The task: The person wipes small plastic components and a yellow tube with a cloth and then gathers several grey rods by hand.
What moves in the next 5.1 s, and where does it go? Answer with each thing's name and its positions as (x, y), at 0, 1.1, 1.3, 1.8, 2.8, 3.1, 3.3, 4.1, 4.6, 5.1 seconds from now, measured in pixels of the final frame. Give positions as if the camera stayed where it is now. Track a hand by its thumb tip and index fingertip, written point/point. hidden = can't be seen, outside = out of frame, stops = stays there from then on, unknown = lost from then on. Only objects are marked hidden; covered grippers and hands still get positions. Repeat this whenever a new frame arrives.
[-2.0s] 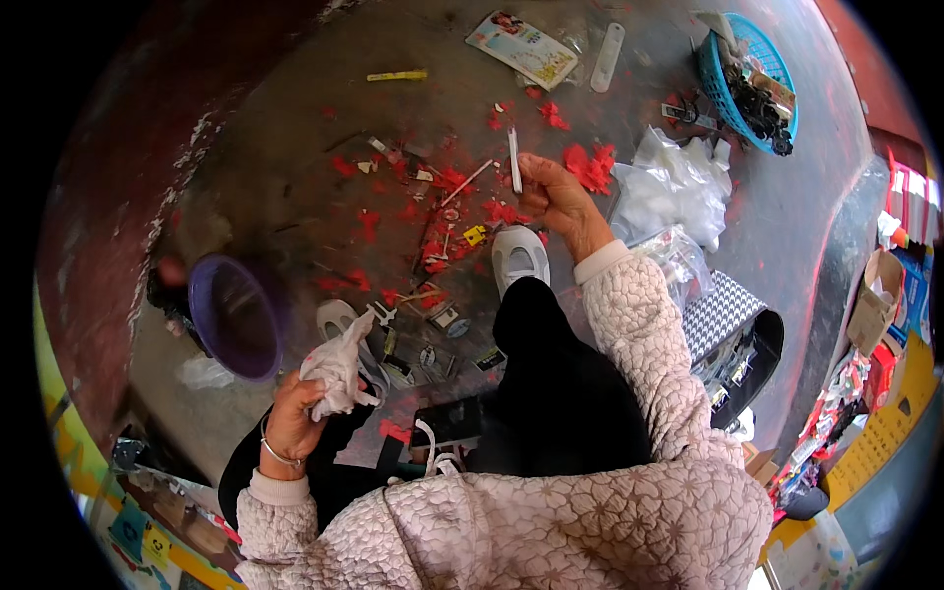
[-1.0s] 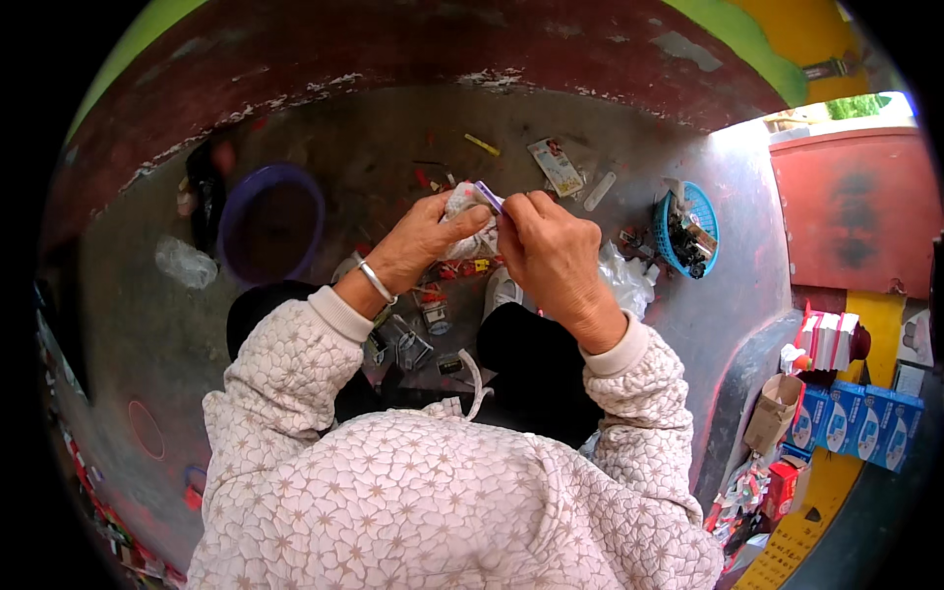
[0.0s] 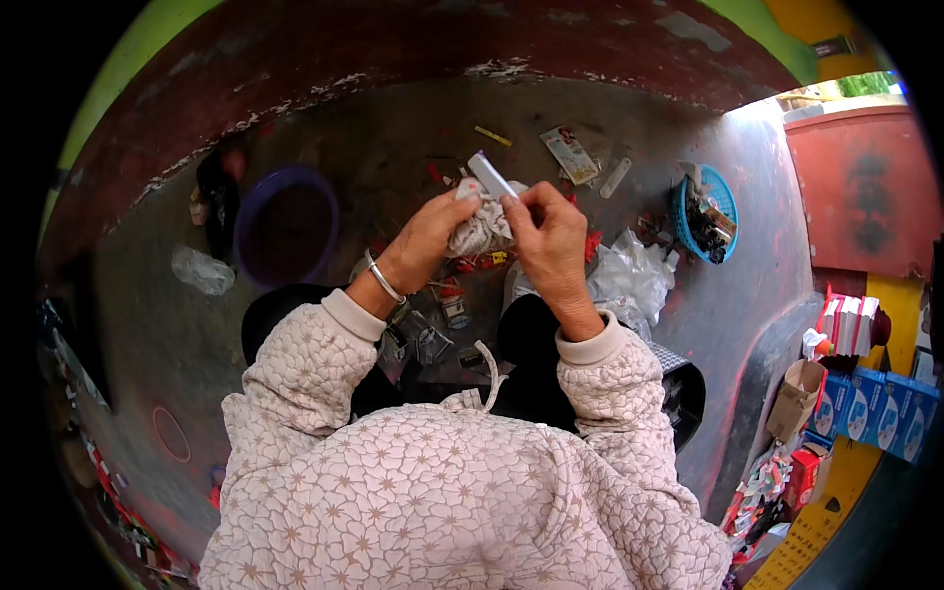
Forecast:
crumpled white cloth: (479, 224) (465, 207) (467, 209) (478, 161) (488, 246) (479, 247) (483, 251) (402, 152) (347, 170) (348, 192)
flat white and purple plastic case: (493, 178) (473, 194) (475, 196) (492, 203) (539, 144) (628, 214) (633, 280) hidden hidden hidden
left hand: (478, 199)/(502, 204) (464, 194)/(476, 187) (464, 195)/(475, 191) (442, 209)/(465, 183) (486, 251)/(498, 229) (474, 250)/(487, 235) (478, 253)/(490, 239) (385, 158)/(393, 148) (324, 166)/(331, 154) (329, 187)/(333, 181)
right hand: (508, 200)/(517, 212) (495, 227)/(498, 216) (497, 221)/(495, 229) (496, 213)/(496, 215) (536, 171)/(526, 179) (635, 226)/(629, 237) (641, 287)/(637, 295) (706, 271)/(706, 278) (525, 210)/(523, 210) (472, 220)/(466, 210)

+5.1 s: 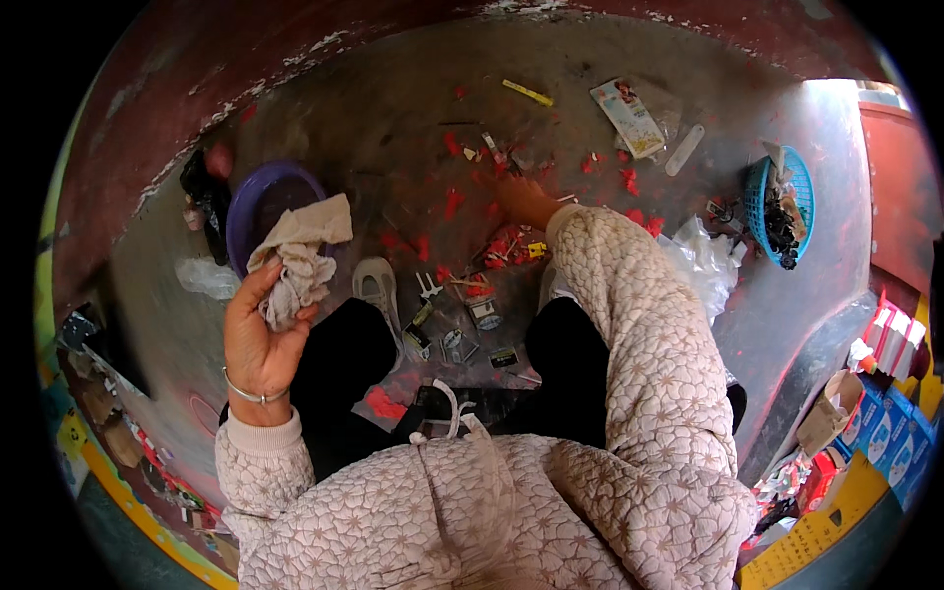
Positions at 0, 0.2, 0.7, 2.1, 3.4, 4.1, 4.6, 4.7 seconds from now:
crumpled white cloth: (301, 258) (315, 252) (329, 240) (353, 248) (360, 246) (426, 257) (502, 281) (502, 291)
small clear plastic case with red cap: (493, 147) (493, 147) (493, 147) (493, 147) (493, 147) (542, 155) (623, 175) (629, 189)
left hand: (271, 264)/(278, 246) (285, 256)/(292, 239) (301, 242)/(310, 223) (332, 247)/(337, 230) (337, 243)/(341, 227) (411, 253)/(418, 235) (505, 284)/(511, 255) (505, 294)/(513, 265)
right hand: (502, 205)/(495, 190) (525, 181)/(528, 175) (518, 149)/(526, 143) (492, 208)/(497, 189) (546, 189)/(547, 182) (605, 198)/(604, 203) (638, 187)/(635, 171) (647, 204)/(645, 184)

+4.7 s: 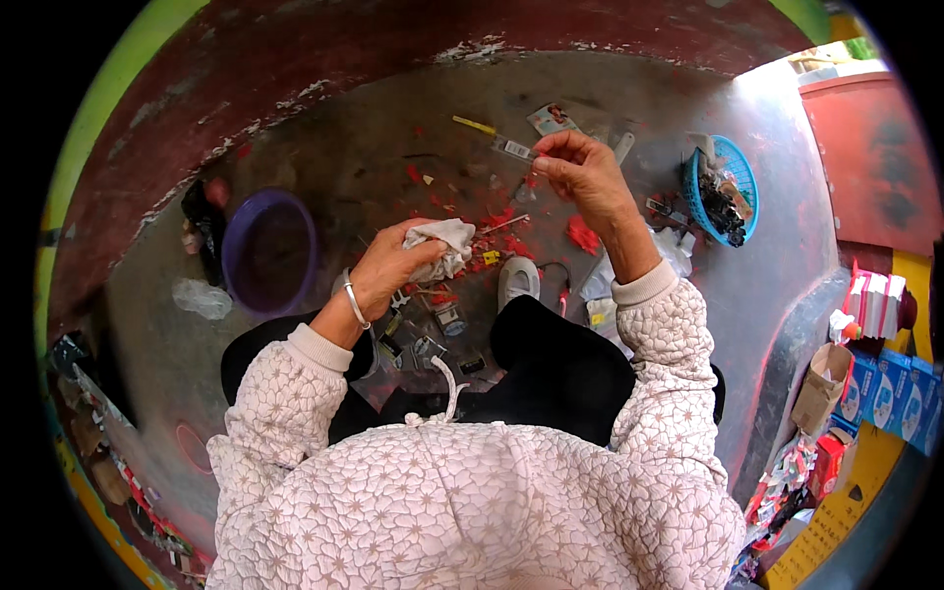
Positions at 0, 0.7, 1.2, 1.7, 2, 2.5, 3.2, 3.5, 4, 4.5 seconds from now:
crumpled white cloth: (441, 248) (449, 258) (424, 240) (439, 256) (450, 258) (443, 261) (417, 329) (378, 252) (387, 253) (417, 304)
small clear plastic case with red cap: (518, 149) (545, 161) (501, 191) (474, 217) (478, 222) (477, 223) (414, 283) (378, 212) (389, 198) (393, 213)
left hand: (441, 245)/(450, 231) (447, 263)/(457, 240) (424, 235)/(437, 216) (423, 209)/(462, 218) (443, 235)/(464, 226) (439, 246)/(457, 228) (395, 295)/(433, 283) (356, 229)/(385, 214) (356, 213)/(387, 214) (357, 254)/(353, 197)
right hand: (540, 163)/(539, 152) (550, 181)/(555, 163) (523, 204)/(524, 192) (498, 223)/(488, 202) (502, 225)/(483, 201) (504, 219)/(491, 194) (395, 236)/(385, 216) (393, 337)/(377, 185) (391, 220)/(393, 180) (389, 245)/(391, 229)

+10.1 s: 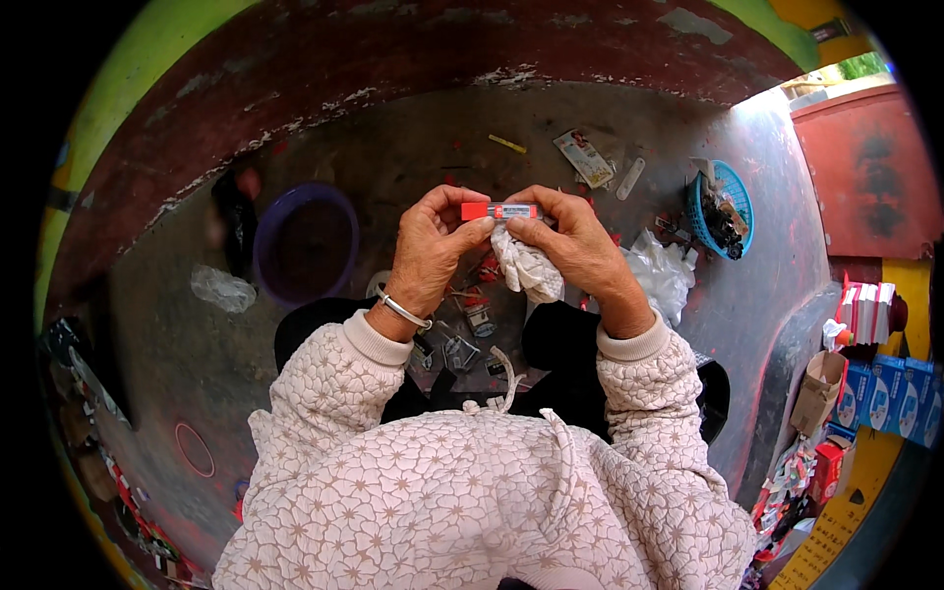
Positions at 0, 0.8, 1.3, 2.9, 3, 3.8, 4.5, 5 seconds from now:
crumpled white cloth: (525, 265) (525, 259) (527, 254) (579, 205) (577, 205) (570, 265) (552, 257) (497, 217)
small clear plastic case with red cap: (499, 211) (501, 209) (494, 203) (503, 209) (504, 208) (511, 224) (496, 208) (477, 195)
left hand: (491, 217)/(484, 200) (484, 214)/(491, 204) (483, 213)/(475, 198) (484, 226)/(484, 210) (485, 224)/(486, 209) (476, 225)/(492, 205) (476, 198)/(491, 196) (468, 193)/(478, 191)
right hand: (512, 222)/(507, 218) (512, 223)/(508, 211) (518, 216)/(512, 203) (584, 168)/(587, 166) (581, 167)/(580, 168) (527, 216)/(524, 227) (523, 222)/(522, 216) (508, 203)/(510, 174)

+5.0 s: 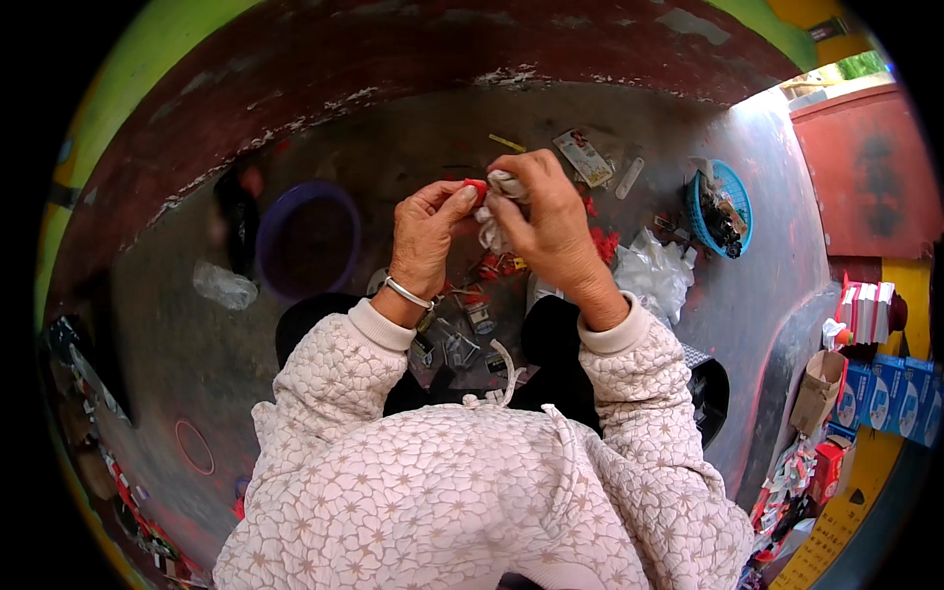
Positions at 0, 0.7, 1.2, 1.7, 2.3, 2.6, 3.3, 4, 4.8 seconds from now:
crumpled white cloth: (497, 211) (506, 219) (507, 245) (514, 233) (541, 208) (552, 179) (543, 180) (544, 179) (531, 181)
small clear plastic case with red cap: (478, 190) (475, 187) (472, 180) (462, 185) (461, 182) (472, 188) (469, 187) (484, 190) (491, 195)
left hand: (469, 188)/(479, 186) (459, 176)/(470, 171) (439, 167)/(456, 158) (447, 169)/(463, 164) (442, 162)/(464, 154) (457, 169)/(478, 161) (449, 167)/(475, 156) (491, 204)/(504, 176) (485, 210)/(496, 189)
right hand: (508, 197)/(510, 169) (512, 200)/(510, 180) (488, 210)/(494, 194) (502, 207)/(510, 183) (547, 186)/(554, 171) (551, 165)/(564, 148) (535, 185)/(551, 153) (544, 186)/(556, 155) (547, 186)/(545, 158)

